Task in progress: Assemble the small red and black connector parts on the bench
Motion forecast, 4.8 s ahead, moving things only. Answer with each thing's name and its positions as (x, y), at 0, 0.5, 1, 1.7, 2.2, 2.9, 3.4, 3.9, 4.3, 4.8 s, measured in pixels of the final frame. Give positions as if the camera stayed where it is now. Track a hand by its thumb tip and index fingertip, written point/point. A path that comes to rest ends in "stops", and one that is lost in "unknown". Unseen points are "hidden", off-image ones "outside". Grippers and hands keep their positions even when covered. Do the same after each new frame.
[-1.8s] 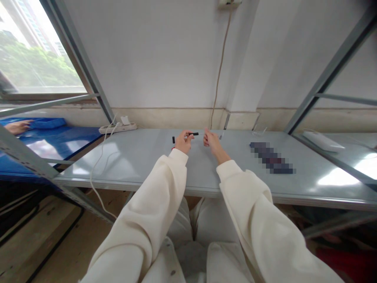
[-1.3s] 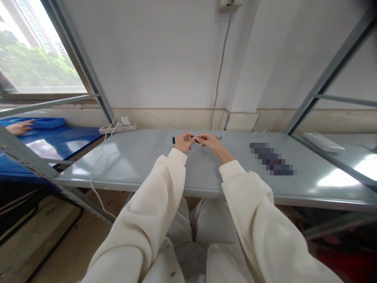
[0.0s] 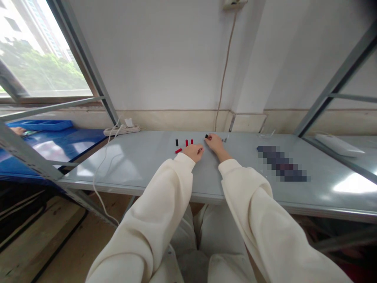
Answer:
small red connector: (192, 141) (192, 141) (192, 141) (196, 141) (200, 140) (198, 140) (197, 136) (198, 144) stops
left hand: (203, 150)/(203, 152) (203, 150)/(203, 152) (198, 149)/(197, 138) (194, 148)/(192, 137) (196, 141)/(198, 139) (195, 137)/(195, 138) (195, 136)/(192, 140) (198, 139)/(196, 140) stops
right hand: (206, 139)/(207, 139) (205, 141)/(207, 140) (205, 143)/(208, 142) (202, 147)/(203, 148) (204, 137)/(202, 147) (201, 140)/(203, 142) (203, 139)/(203, 141) (198, 143)/(199, 145) (197, 145)/(198, 147) (196, 148)/(199, 149)

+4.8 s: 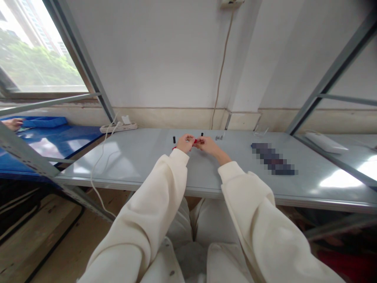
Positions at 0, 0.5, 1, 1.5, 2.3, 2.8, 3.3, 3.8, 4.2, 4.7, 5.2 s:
small red connector: (196, 143) (204, 139) stops
small red connector: (184, 140) (184, 140) (184, 140) (184, 140) (190, 139) (195, 138) (192, 138) (190, 136) (190, 137) (196, 144) (204, 143)
left hand: (195, 139)/(193, 139) (198, 148)/(198, 150) (198, 148)/(199, 149) (197, 149)/(198, 150) (186, 142)/(186, 140) (193, 138)/(194, 137) (189, 137)/(191, 137) (187, 134)/(188, 134) (189, 135)/(189, 136) (198, 139)/(196, 141) (194, 142)/(195, 143)
right hand: (193, 145)/(196, 146) (203, 142)/(204, 143) (202, 141)/(203, 141) (205, 142)/(206, 142) (204, 144)/(209, 141) (199, 133)/(199, 144) (198, 140)/(198, 140) (197, 141)/(196, 140) (202, 144)/(201, 143) (197, 147)/(195, 147) (203, 146)/(204, 147)

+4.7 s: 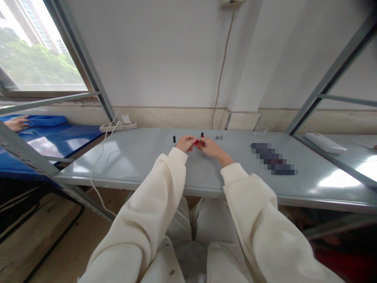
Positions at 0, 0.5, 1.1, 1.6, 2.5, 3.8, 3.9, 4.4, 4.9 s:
small red connector: (196, 144) (204, 143) stops
small red connector: (176, 147) (176, 147) (176, 147) (176, 147) hidden hidden hidden (189, 147) (195, 140)
left hand: (198, 138)/(196, 141) (194, 142)/(195, 142) (197, 146)/(197, 147) (197, 146)/(198, 147) (189, 143)/(190, 143) (181, 150)/(183, 147) (185, 149)/(186, 147) (185, 149)/(187, 146) (192, 141)/(194, 139)
right hand: (197, 147)/(195, 147) (203, 146)/(204, 147) (203, 144)/(204, 144) (202, 144)/(204, 144) (205, 145)/(208, 146) (197, 149)/(200, 151) (196, 149)/(199, 152) (196, 150)/(197, 150) (198, 138)/(199, 144)

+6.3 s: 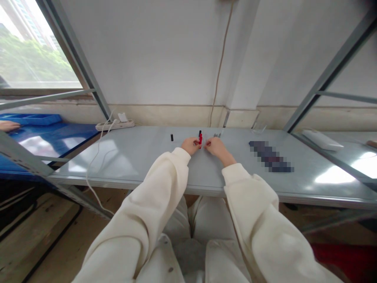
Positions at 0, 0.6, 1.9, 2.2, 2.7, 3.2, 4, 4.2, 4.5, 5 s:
small black connector: (172, 138) (172, 138) (192, 137) (194, 139) (192, 135) (189, 131) (201, 146) stops
left hand: (201, 146)/(200, 144) (201, 148)/(199, 147) (193, 136)/(192, 136) (194, 138)/(194, 138) (192, 133)/(190, 135) (191, 131)/(187, 133) (204, 150)/(202, 148) (203, 150)/(201, 149) (203, 152)/(200, 151) (202, 149)/(202, 147)
right hand: (205, 147)/(206, 147) (205, 148)/(207, 147) (198, 136)/(198, 145) (197, 137)/(199, 145) (197, 138)/(198, 140) (199, 140)/(201, 140) (208, 147)/(209, 148) (207, 150)/(208, 151) stops

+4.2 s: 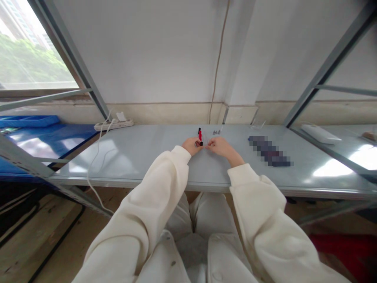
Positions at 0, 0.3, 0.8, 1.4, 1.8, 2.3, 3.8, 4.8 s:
small black connector: (200, 144) (201, 145) (200, 145) (201, 137) (202, 136) (205, 131) (204, 131) (171, 135)
left hand: (203, 148)/(201, 146) (203, 150)/(200, 148) (202, 147)/(202, 144) (198, 134)/(198, 135) (201, 137)/(203, 133) (201, 138)/(204, 126) (198, 136)/(202, 127) (173, 138)/(171, 138)
right hand: (206, 148)/(208, 148) (206, 150)/(208, 149) (207, 149)/(208, 148) (202, 148)/(203, 148) (203, 143)/(204, 144) (205, 137)/(207, 139) stops

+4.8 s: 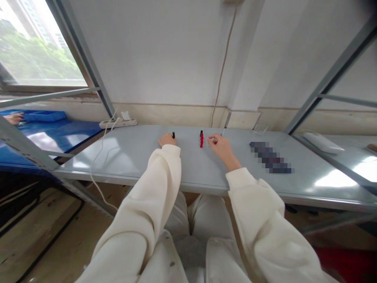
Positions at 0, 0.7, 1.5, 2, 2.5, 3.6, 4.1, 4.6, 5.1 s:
small red connector: (201, 145) (201, 145) (201, 145) (202, 138) (203, 138) (205, 140) (186, 139) (177, 135) (175, 135)
left hand: (175, 139)/(173, 139) (176, 134)/(169, 127) (200, 146)/(202, 144) (200, 138)/(200, 138) (200, 138)/(200, 139) (198, 140)/(205, 139) (162, 132)/(161, 129) (164, 134)/(163, 131) (165, 134)/(164, 131)
right hand: (209, 140)/(209, 139) (214, 148)/(213, 146) (207, 148)/(210, 147) (207, 147)/(207, 147) (205, 146)/(205, 145) (204, 144)/(205, 143) (184, 144)/(185, 144) (175, 139)/(177, 139) (175, 139)/(177, 138)

